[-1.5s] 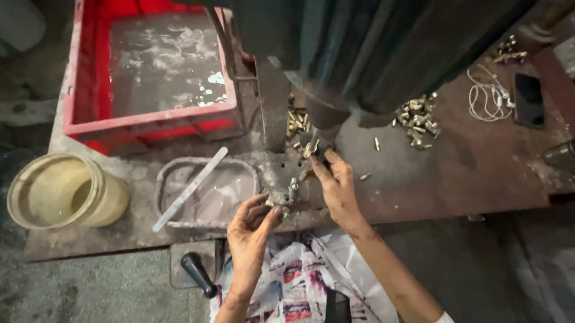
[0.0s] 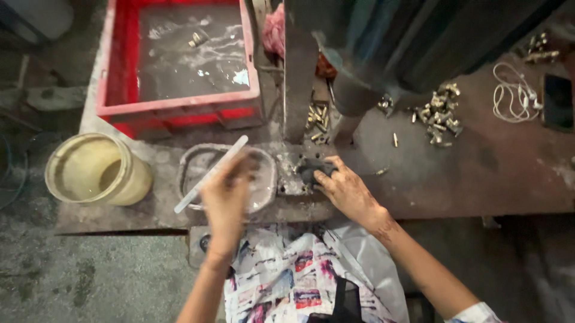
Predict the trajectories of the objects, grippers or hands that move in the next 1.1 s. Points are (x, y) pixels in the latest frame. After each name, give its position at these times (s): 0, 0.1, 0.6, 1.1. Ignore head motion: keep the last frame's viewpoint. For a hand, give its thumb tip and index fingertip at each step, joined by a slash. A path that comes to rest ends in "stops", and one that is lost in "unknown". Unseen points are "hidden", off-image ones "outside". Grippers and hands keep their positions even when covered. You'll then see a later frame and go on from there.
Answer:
black hand tool with metal tip: (315, 172) (310, 171) (328, 149) (320, 148)
left hand: (250, 167)/(248, 153) (292, 182)/(288, 165) (299, 157)/(302, 144) (392, 116)/(384, 95)
right hand: (320, 186)/(317, 173) (318, 183)/(320, 164) (325, 154)/(330, 143) (321, 155)/(323, 139)

